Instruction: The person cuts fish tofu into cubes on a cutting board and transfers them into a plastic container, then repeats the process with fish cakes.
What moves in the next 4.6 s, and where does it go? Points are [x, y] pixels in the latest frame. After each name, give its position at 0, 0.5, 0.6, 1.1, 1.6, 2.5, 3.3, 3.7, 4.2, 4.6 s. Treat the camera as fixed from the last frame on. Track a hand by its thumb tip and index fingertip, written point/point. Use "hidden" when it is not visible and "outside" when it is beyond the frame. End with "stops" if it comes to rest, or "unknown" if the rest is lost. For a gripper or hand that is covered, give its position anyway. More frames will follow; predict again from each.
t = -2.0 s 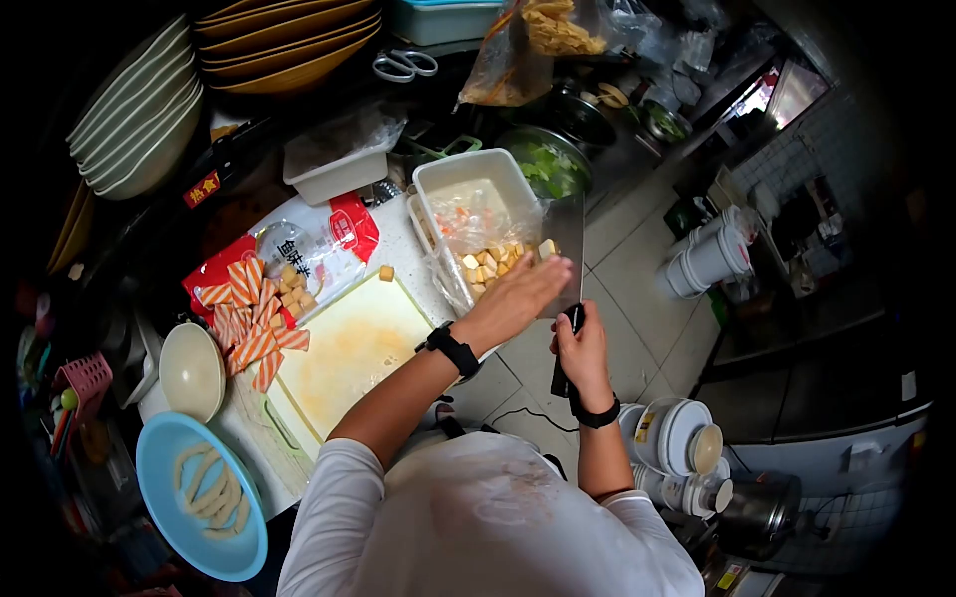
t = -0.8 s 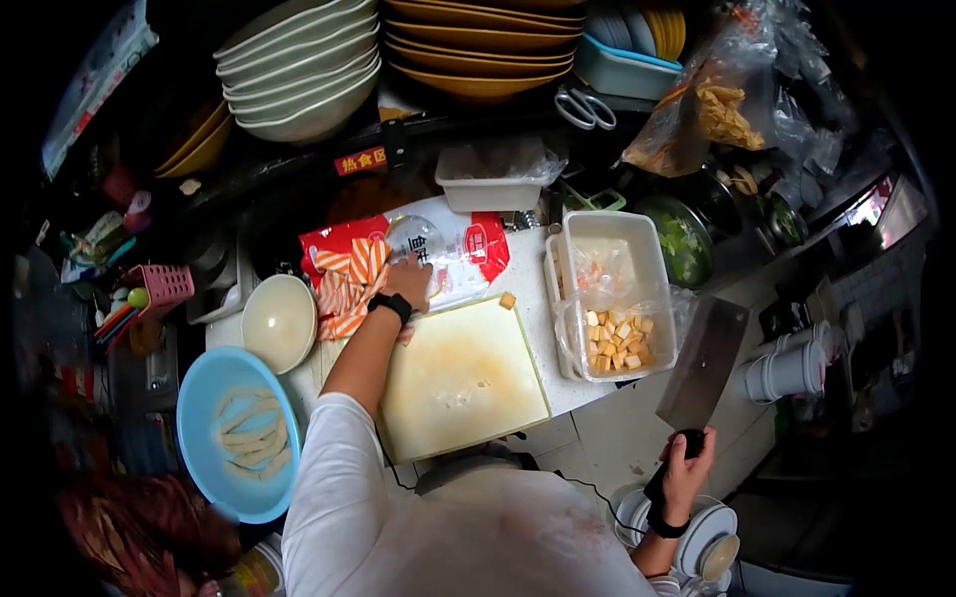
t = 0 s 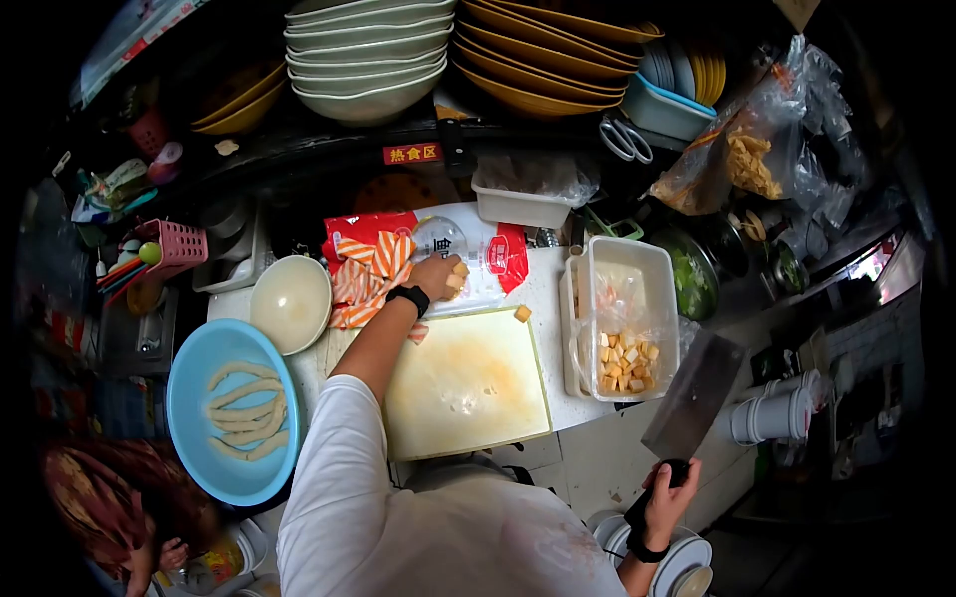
cleaver with black handle: [692, 403] [652, 397] [653, 399] [600, 403] [514, 385] [533, 395] [537, 399] [536, 398] [504, 386] [489, 390]
fish tofu cube: hidden hidden hidden hidden hidden hidden hidden [514, 276] [423, 378] [413, 377]
left hand: [451, 290]/[455, 269] [450, 288]/[455, 271] [451, 284]/[454, 274] [456, 374]/[467, 362] [440, 392]/[425, 355] [446, 317]/[444, 288] [511, 285]/[530, 275] [509, 282]/[511, 275] [427, 390]/[421, 370] [421, 393]/[408, 370]
right hand: [665, 463]/[672, 461] [635, 462]/[641, 458] [636, 464]/[641, 460] [601, 470]/[609, 461] [536, 436]/[546, 426] [556, 446]/[564, 434] [554, 454]/[565, 445] [555, 451]/[562, 440] [537, 437]/[544, 421] [519, 436]/[528, 424]

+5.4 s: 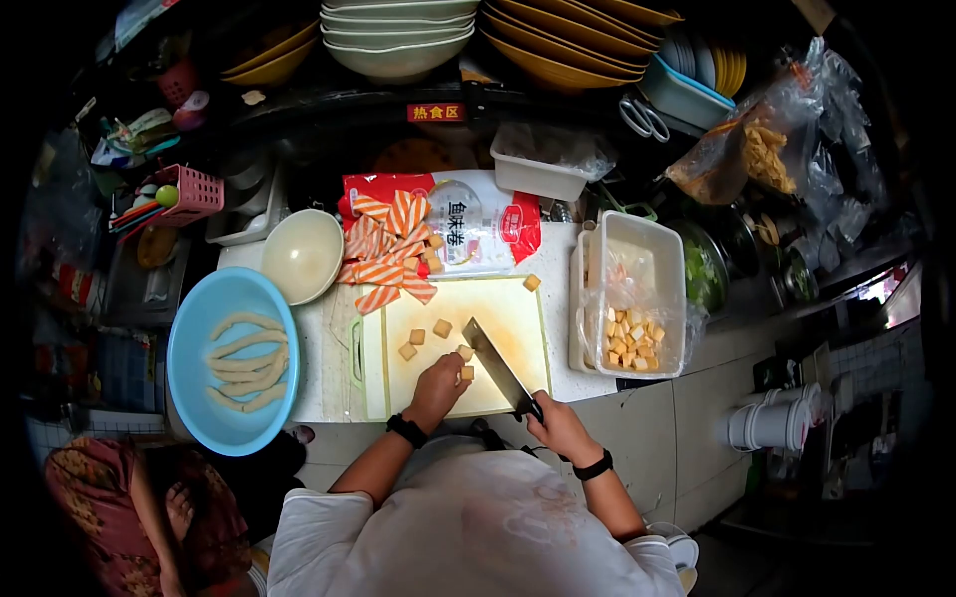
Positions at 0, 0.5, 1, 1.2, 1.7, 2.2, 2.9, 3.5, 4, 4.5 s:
fish tofu cube: [465, 352] [467, 352] [475, 349] [476, 348] [466, 323] [478, 346] [472, 361] stops
fish tofu cube: [442, 327] [442, 327] [442, 327] [442, 327] [442, 327] [442, 327] [442, 323] [465, 345] stops
left hand: [467, 381]/[461, 368] [471, 378]/[462, 343] [474, 378]/[463, 342] [468, 367]/[472, 341] [469, 330]/[467, 329] [480, 376]/[478, 339] [442, 339]/[435, 316] [455, 360]/[461, 339] [481, 383]/[464, 342] [476, 385]/[458, 340]

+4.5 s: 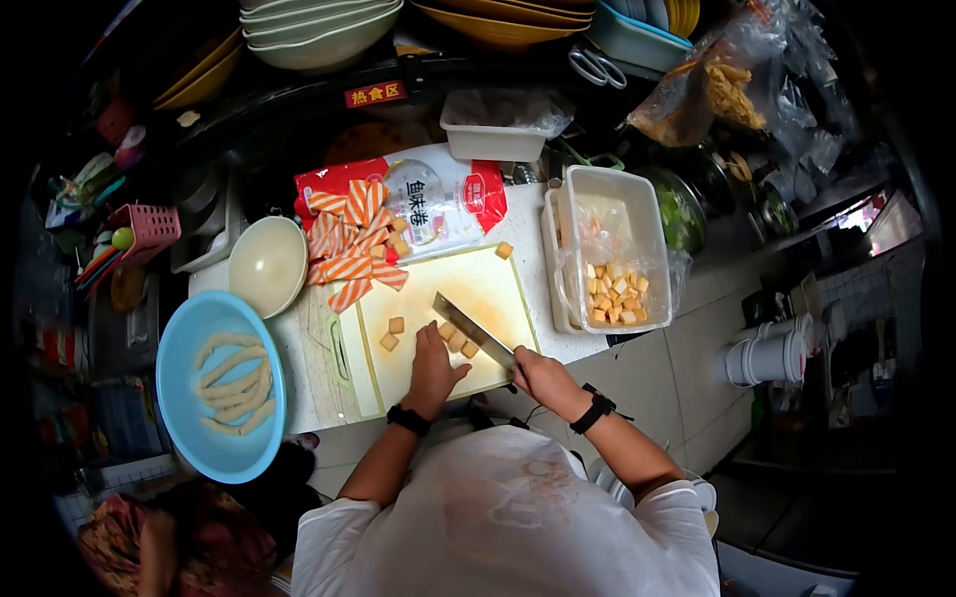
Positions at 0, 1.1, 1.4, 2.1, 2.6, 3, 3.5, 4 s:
left hand: [464, 364]/[438, 322] [476, 287]/[478, 280] [472, 286]/[474, 281] [454, 376]/[460, 347] [459, 386]/[468, 352] [438, 350]/[439, 327] [464, 289]/[474, 273] [465, 289]/[476, 274]
right hand: [520, 372]/[524, 366] [516, 374]/[518, 369] [514, 371]/[514, 364] [506, 375]/[506, 365] [510, 374]/[511, 362] [510, 387]/[515, 379] [512, 384]/[510, 376] [511, 384]/[507, 375]

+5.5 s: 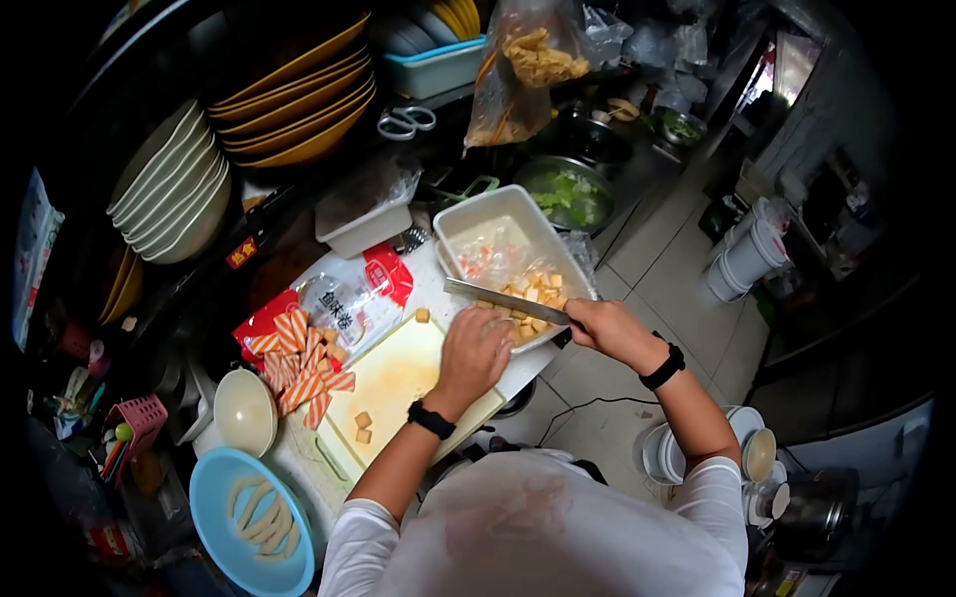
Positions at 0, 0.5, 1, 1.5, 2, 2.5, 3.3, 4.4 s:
cleaver with black handle: [509, 301] [543, 299] [560, 324] [553, 332] [584, 317] [662, 307] [468, 372] [419, 416]
fish tofu cube: hidden [566, 294] [572, 312] hidden hidden hidden hidden hidden
fish tofu cube: hidden [548, 293] [555, 316] hidden hidden hidden hidden hidden
fish tofu cube: [363, 419] [363, 419] [363, 419] [363, 419] [363, 419] [363, 419] [363, 419] [340, 467]
fish tofu cube: [363, 436] [363, 436] [363, 436] [363, 436] [363, 436] [363, 436] [361, 436] [353, 474]
left hand: [507, 346]/[507, 324] [515, 335]/[520, 313] [532, 309]/[534, 307] [512, 294]/[524, 287] [408, 319]/[408, 300] [433, 402]/[429, 390] [366, 452]/[344, 433] [363, 477]/[341, 468]
right hand: [575, 329]/[579, 319] [609, 312]/[611, 308] [619, 322]/[617, 322] [617, 328]/[615, 328] [646, 332]/[647, 330] [679, 357]/[684, 356] [534, 401]/[537, 395] [467, 422]/[468, 412]

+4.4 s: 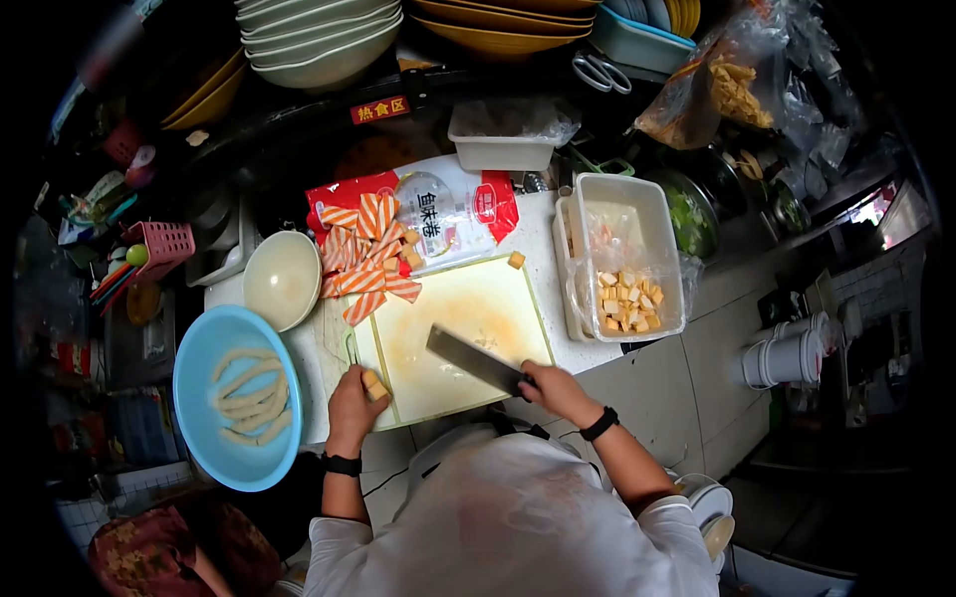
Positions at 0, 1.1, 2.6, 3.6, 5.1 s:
cleaver with black handle: [476, 360] [528, 301] [487, 333] [517, 326] [485, 332]
fish tofu cube: [369, 378] [384, 374] hidden [477, 344] [477, 344]
fish tofu cube: [378, 390] [393, 386] [483, 351] stops
fish tofu cube: hidden hidden hidden [463, 312] [470, 333]
left hand: [388, 397]/[368, 379] [404, 392]/[380, 373] [478, 363]/[478, 346] [461, 317]/[459, 294] [466, 353]/[463, 326]
right hand: [522, 386]/[527, 376] [556, 357]/[566, 351] [529, 381]/[532, 376] [546, 376]/[550, 372] [525, 382]/[525, 371]

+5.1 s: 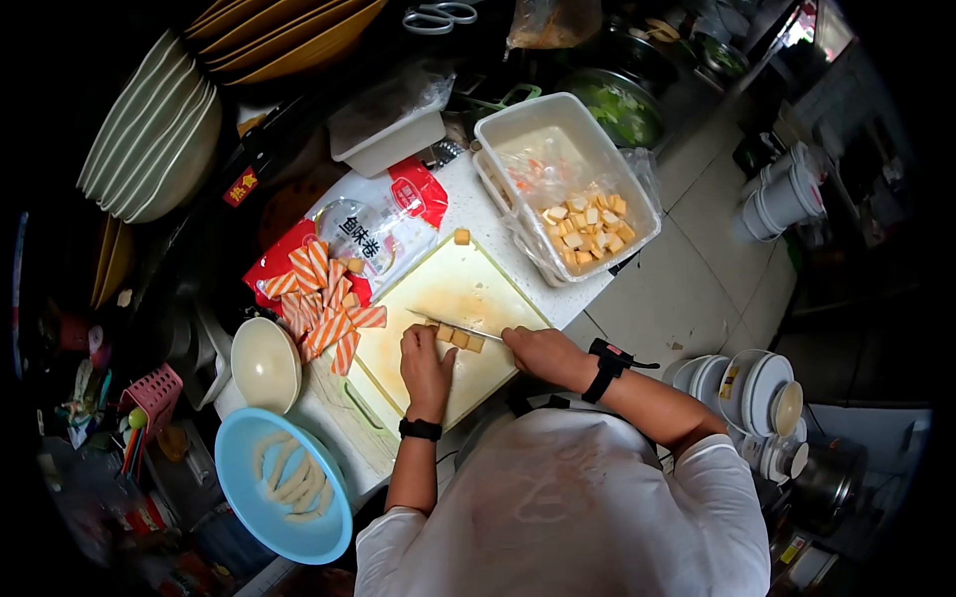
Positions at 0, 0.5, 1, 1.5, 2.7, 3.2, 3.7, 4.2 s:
left hand: [453, 352]/[435, 330] [453, 351]/[441, 339] [469, 355]/[467, 344] [439, 349]/[429, 336] [448, 275]/[450, 267] [440, 274]/[440, 265] [418, 318]/[414, 312] [464, 370]/[462, 345]

